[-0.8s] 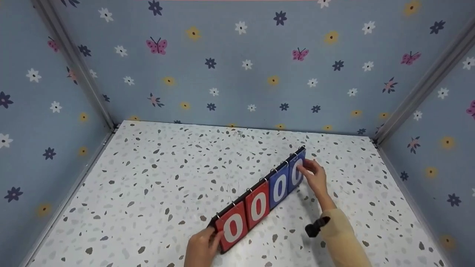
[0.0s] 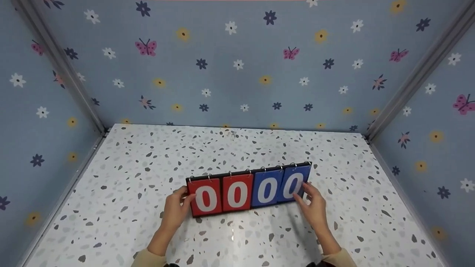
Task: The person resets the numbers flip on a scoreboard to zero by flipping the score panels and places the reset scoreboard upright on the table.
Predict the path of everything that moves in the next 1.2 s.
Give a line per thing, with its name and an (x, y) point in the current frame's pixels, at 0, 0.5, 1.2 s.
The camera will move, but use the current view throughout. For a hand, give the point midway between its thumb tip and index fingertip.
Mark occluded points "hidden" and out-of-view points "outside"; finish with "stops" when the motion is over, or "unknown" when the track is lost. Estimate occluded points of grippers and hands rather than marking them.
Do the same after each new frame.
left hand: (191, 189) (189, 178) (189, 182)

